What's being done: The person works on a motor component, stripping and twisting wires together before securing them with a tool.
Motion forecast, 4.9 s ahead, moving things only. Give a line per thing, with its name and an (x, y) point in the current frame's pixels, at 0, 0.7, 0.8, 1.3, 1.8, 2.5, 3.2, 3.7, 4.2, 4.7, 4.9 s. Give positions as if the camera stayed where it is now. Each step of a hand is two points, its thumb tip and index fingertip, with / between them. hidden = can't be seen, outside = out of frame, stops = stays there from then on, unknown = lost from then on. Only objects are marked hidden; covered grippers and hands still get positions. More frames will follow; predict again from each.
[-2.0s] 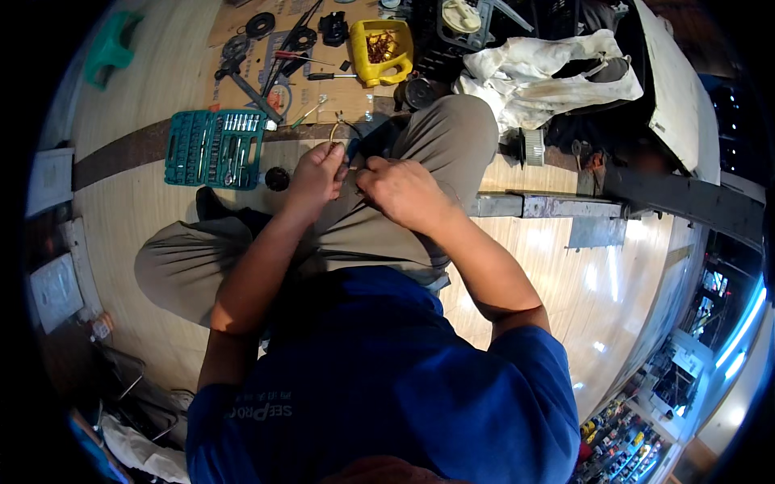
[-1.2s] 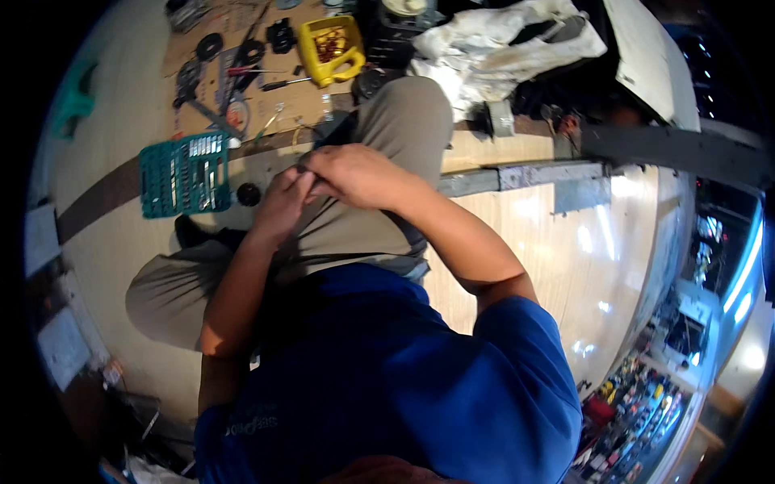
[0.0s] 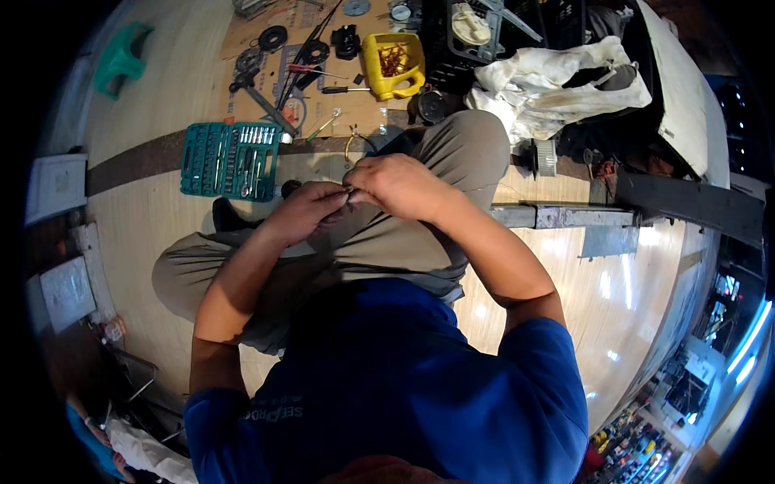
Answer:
small motor component with copper wire winding: (348, 190) (348, 182) (346, 185) (331, 187) (319, 169) (321, 178) (342, 171) (345, 169) (346, 169) (335, 156) (338, 166)
left hand: (344, 197)/(351, 206) (343, 192)/(354, 196) (347, 192)/(351, 199) (323, 163)/(334, 173) (296, 135)/(309, 141) (313, 147)/(321, 156) (341, 165)/(351, 176) (339, 165)/(346, 180) (347, 174)/(348, 177) (330, 164)/(337, 169) (334, 172)/(341, 176)
right hand: (358, 199)/(362, 188) (358, 184)/(364, 177) (357, 185)/(363, 179) (345, 193)/(333, 167) (332, 188)/(331, 175) (350, 195)/(357, 187) (348, 184)/(351, 174) (354, 168)/(364, 158) (356, 170)/(355, 160) (346, 162)/(337, 146) (353, 170)/(337, 155)

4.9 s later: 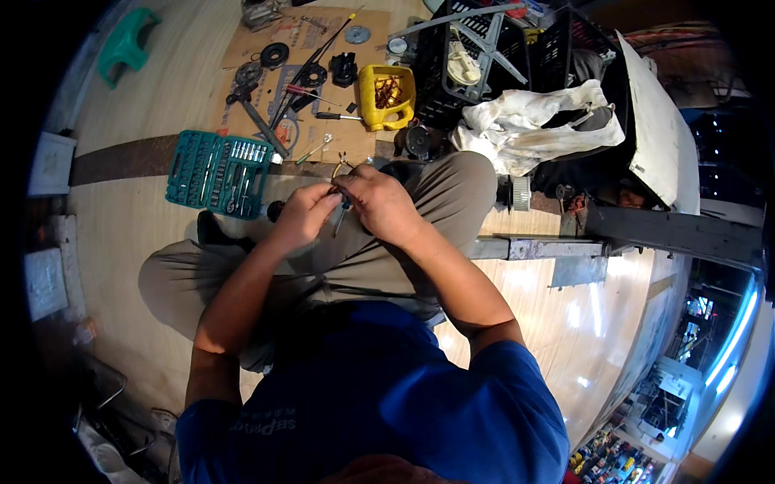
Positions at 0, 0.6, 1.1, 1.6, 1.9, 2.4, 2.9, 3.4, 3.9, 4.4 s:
small motor component with copper wire winding: (340, 191) (340, 205) (339, 189) (325, 191) (303, 189) (293, 189) (280, 176) (270, 139) (267, 151) (284, 163)
left hand: (335, 197)/(340, 201) (338, 219)/(342, 224) (338, 196)/(335, 194) (317, 177)/(328, 189) (283, 158)/(299, 160) (261, 151)/(277, 161) (255, 149)/(278, 146) (258, 139)/(258, 133) (255, 153)/(256, 155) (270, 166)/(273, 166)
right hand: (354, 196)/(342, 181) (361, 212)/(361, 208) (354, 195)/(357, 188) (327, 194)/(325, 181) (311, 197)/(313, 184) (306, 203)/(309, 196) (287, 187)/(292, 177) (294, 137)/(296, 133) (294, 160)/(295, 154) (292, 174)/(296, 169)

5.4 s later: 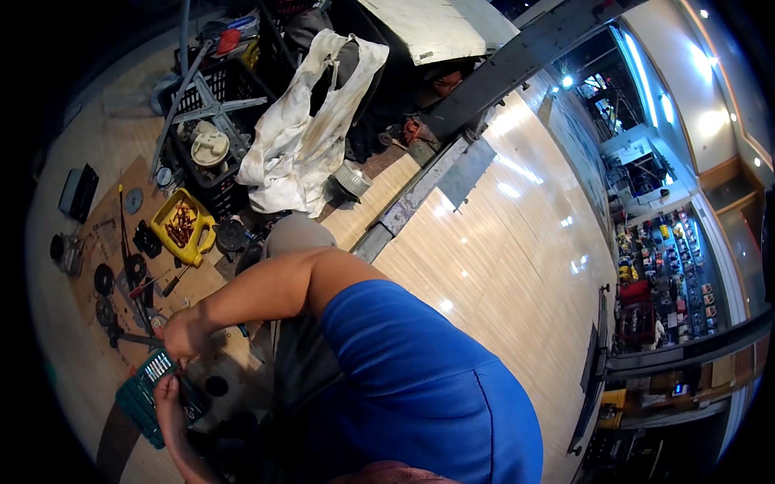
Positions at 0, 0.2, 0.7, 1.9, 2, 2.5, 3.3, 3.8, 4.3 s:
small motor component with copper wire winding: (177, 367) (180, 369) (182, 371) (167, 363) (163, 358) (166, 358) (162, 355) (153, 355) (160, 358)
left hand: (174, 376)/(183, 377) (179, 376)/(185, 376) (179, 376)/(186, 380) (171, 370)/(170, 366) (167, 369)/(167, 365) (170, 365)/(175, 362) (165, 366)/(165, 362) (155, 367)/(155, 362) (164, 377)/(163, 370)
right hand: (188, 369)/(186, 359) (191, 366)/(188, 357) (191, 375)/(187, 361) (178, 364)/(172, 360) (175, 358)/(159, 350) (171, 358)/(166, 353) (161, 348)/(157, 345) stops

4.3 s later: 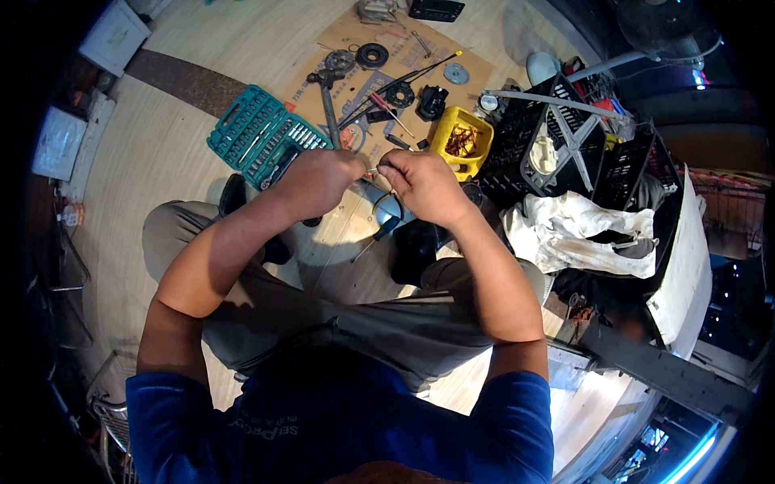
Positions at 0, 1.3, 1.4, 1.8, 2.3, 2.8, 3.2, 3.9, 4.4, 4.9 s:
small motor component with copper wire winding: (373, 172) (377, 157) (379, 153) (380, 144) (379, 140) (385, 136) (387, 135) (392, 134) stops
left hand: (345, 177)/(353, 174) (365, 168)/(368, 180) (368, 165)/(368, 174) (365, 157)/(357, 158) (367, 150)/(363, 153) (372, 150)/(370, 152) (375, 151)/(373, 145) (379, 147)/(381, 151) (382, 162)/(386, 173) (384, 157)/(384, 175)
right hand: (386, 170)/(390, 168) (379, 159)/(378, 160) (381, 153)/(379, 160) (381, 139)/(379, 147) (378, 141)/(378, 146) (384, 137)/(381, 142) (385, 134)/(383, 146) (388, 131)/(385, 140) (395, 140)/(392, 146) (392, 144)/(388, 146)

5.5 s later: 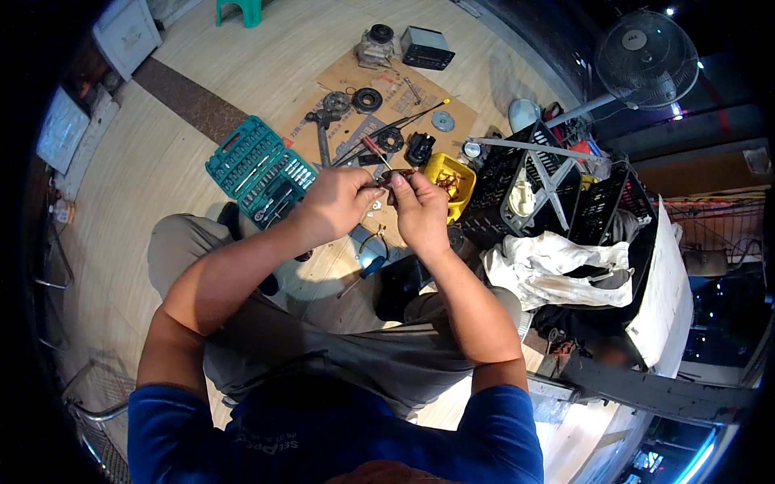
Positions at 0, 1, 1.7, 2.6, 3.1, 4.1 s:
left hand: (376, 191)/(368, 188) (376, 181)/(381, 203) (376, 188)/(373, 170) (373, 189)/(368, 187) (378, 191)/(370, 190) (376, 206)/(372, 219)
right hand: (392, 179)/(388, 187) (391, 180)/(385, 190) (392, 203)/(390, 192) (389, 186)/(385, 183) (395, 183)/(389, 182) (388, 190)/(384, 186)

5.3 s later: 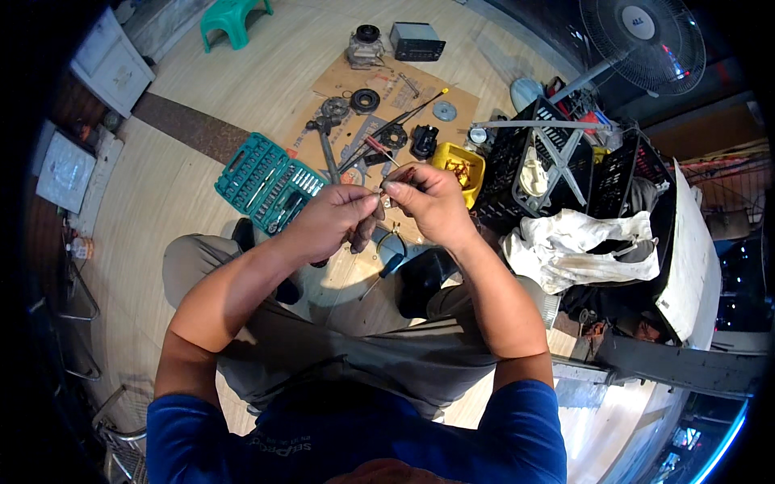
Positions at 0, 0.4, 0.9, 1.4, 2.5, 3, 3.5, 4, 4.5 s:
small motor component with copper wire winding: (392, 183) (389, 185) (388, 193) (386, 193) (390, 190) (385, 194) stops
left hand: (373, 198)/(376, 218) (373, 202)/(373, 201) (374, 207)/(372, 224) (379, 205)/(378, 214) (369, 218)/(375, 231) (373, 212)/(375, 223) (372, 213)/(362, 205) (372, 210)/(361, 209) (373, 211)/(370, 210)
right hand: (386, 188)/(382, 185) (385, 190)/(379, 190) (389, 193)/(380, 193) (387, 185)/(383, 188) (385, 194)/(381, 192) (382, 199)/(379, 197) stops

